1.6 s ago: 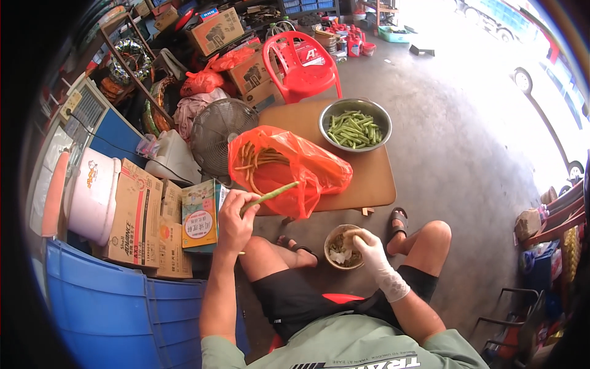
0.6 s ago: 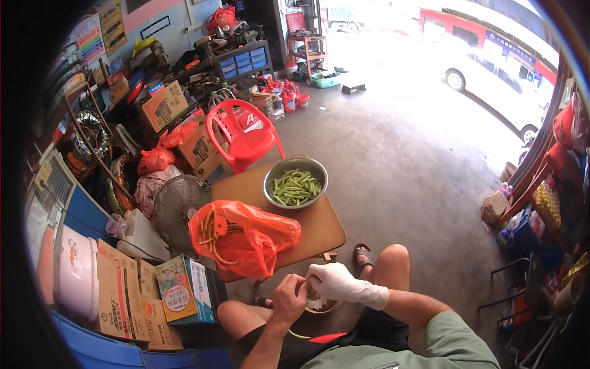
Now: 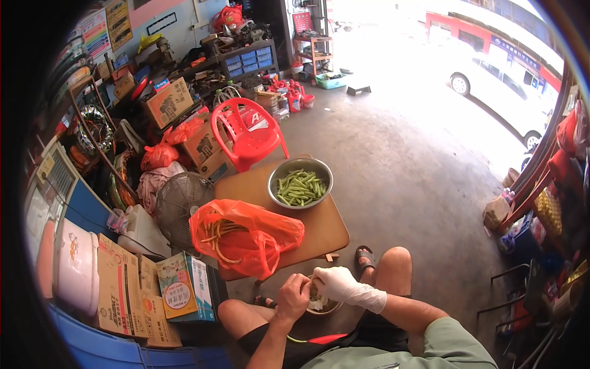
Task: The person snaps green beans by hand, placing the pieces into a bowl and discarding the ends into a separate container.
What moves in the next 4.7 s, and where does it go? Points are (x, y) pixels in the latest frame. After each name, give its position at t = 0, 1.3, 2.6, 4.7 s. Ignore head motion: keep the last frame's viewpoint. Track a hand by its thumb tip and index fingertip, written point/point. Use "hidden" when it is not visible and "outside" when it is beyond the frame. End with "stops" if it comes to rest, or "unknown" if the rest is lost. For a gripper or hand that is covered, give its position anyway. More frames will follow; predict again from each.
long green bean: (293, 336) (295, 309) (310, 285) (298, 305)
left hand: (309, 281)/(306, 283) (289, 281)/(287, 276) (307, 290)/(307, 286) (297, 305)/(294, 299)
right hand: (316, 280)/(317, 278) (324, 290)/(320, 284) (322, 274)/(325, 275) (307, 300)/(307, 305)

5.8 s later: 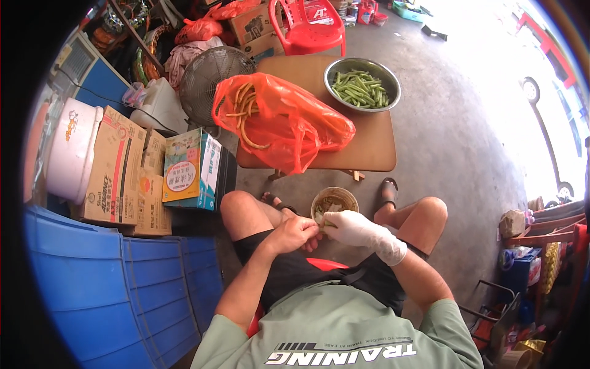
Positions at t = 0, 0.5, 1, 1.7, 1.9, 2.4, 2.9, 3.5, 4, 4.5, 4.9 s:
long green bean: (322, 226) (316, 219) (313, 217) (324, 230) (324, 228) (324, 225) (314, 211) (326, 216) (334, 222) (343, 208) (363, 187)
left hand: (319, 226)/(319, 238) (313, 211)/(321, 216) (307, 209)/(312, 209) (320, 234)/(321, 233) (323, 233)/(322, 233) (325, 212)/(327, 215) (305, 197)/(308, 194) (317, 204)/(322, 201) (325, 208)/(328, 202) (317, 212)/(319, 207) (320, 215)/(324, 210)
right hand: (328, 229)/(327, 229) (359, 198)/(353, 196) (318, 222)/(315, 229) (325, 237)/(329, 233) (328, 234)/(332, 231) (331, 213)/(336, 213) (343, 208)/(343, 203) (340, 208)/(333, 201) (343, 203)/(324, 207) (359, 198)/(334, 191) (377, 179)/(355, 169)

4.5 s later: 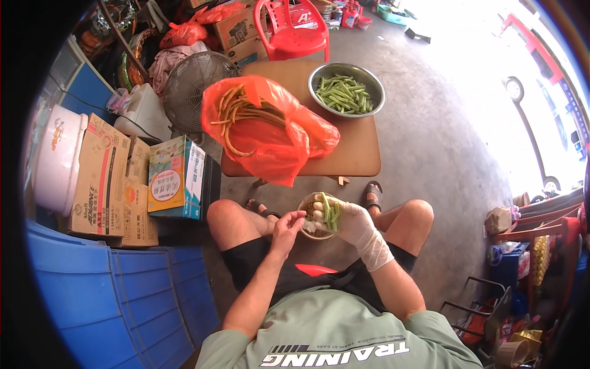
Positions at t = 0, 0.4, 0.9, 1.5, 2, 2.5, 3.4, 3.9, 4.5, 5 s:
long green bean: (330, 214) (349, 193) (377, 134) hidden hidden hidden hidden hidden hidden hidden
long green bean: hidden hidden hidden hidden hidden hidden hidden (251, 132) (245, 165) (315, 206)
left hand: (303, 218)/(305, 213) (307, 221)/(310, 215) (308, 220)/(311, 216) (308, 218)/(311, 214) (269, 167)/(266, 154) (297, 137)/(302, 128) (279, 129)/(277, 123) (245, 133)/(250, 128) (226, 176)/(234, 160) (313, 217)/(315, 202)
right hand: (345, 204)/(320, 197) (364, 184)/(341, 175) (387, 124)/(372, 117) (360, 70)/(357, 74) (377, 187)/(366, 188) (381, 183)/(371, 181) (369, 189)/(360, 185) (362, 186)/(355, 184) (338, 185)/(322, 180) (339, 202)/(338, 198)

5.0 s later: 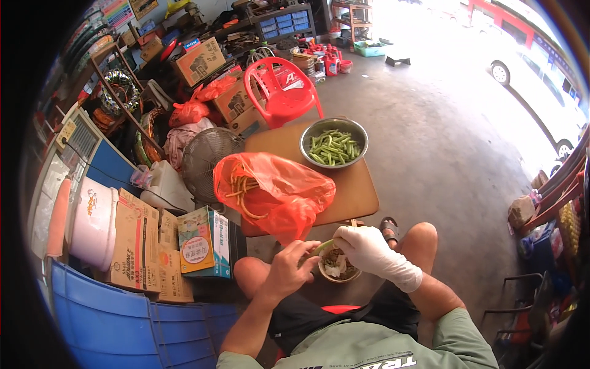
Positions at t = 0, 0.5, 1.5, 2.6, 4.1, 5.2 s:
long green bean: (318, 250) (336, 257) (346, 259) (325, 264) (327, 257) (317, 263)
left hand: (318, 259)/(318, 246) (340, 252)/(339, 253) (348, 255)/(347, 253) (318, 235)/(322, 235) (321, 261)/(325, 264) (310, 272)/(313, 279)
right hand: (338, 243)/(337, 239) (348, 255)/(350, 253) (356, 253)/(356, 255) (344, 250)/(342, 248) (363, 227)/(362, 226) (371, 225)/(368, 227)

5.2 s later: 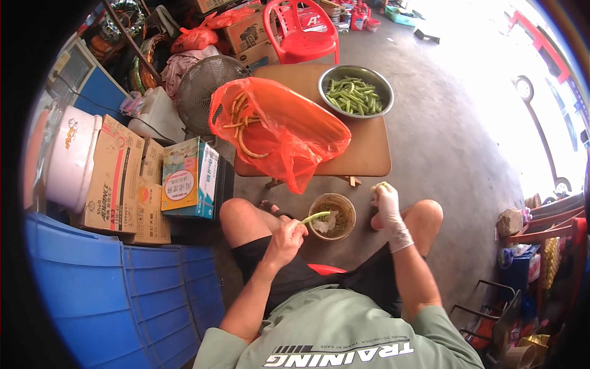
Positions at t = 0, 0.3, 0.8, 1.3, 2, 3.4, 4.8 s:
long green bean: (312, 218) (318, 224) (324, 214) (315, 229) (329, 240) (348, 217) hidden
left hand: (303, 226)/(304, 234) (314, 227)/(313, 234) (317, 220)/(320, 228) (311, 230)/(322, 230) (314, 242)/(313, 250) (327, 226)/(325, 224) (331, 238)/(330, 229)
right hand: (374, 187)/(370, 188) (332, 214)/(334, 215) (333, 211)/(333, 210) (336, 205)/(329, 205) (342, 214)/(335, 217) (355, 206)/(348, 206) (369, 71)/(350, 81)

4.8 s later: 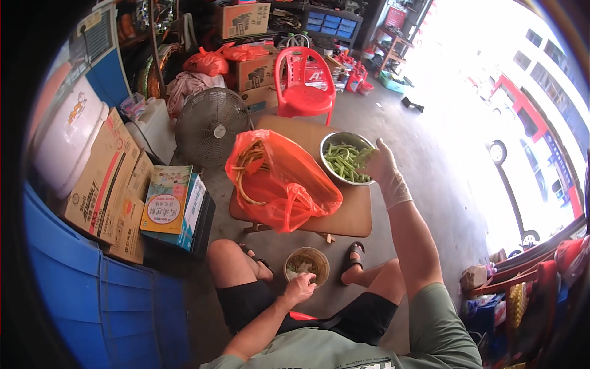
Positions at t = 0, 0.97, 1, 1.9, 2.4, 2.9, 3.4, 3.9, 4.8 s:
long green bean: hidden hidden hidden hidden hidden (248, 164) (257, 166) (243, 140) (349, 240)
red plastic bag: (280, 180) (280, 180) (280, 180) (288, 178) (301, 177) (309, 176) (316, 176) (316, 183) (316, 183)
left hand: (315, 284)/(314, 276) (286, 244)/(289, 239) (279, 234)/(281, 228) (302, 188)/(304, 178) (294, 198)/(296, 181) (261, 169)/(263, 165) (253, 172)/(257, 169) (238, 124)/(238, 110) (338, 252)/(343, 246)
right hand: (378, 140)/(360, 146) (389, 220)/(382, 218) (390, 219)/(383, 216) (392, 215)/(384, 212) (394, 215)/(385, 214) (391, 215)/(382, 212) (389, 215)/(381, 213) (388, 218)/(381, 215) (375, 241)/(371, 234)

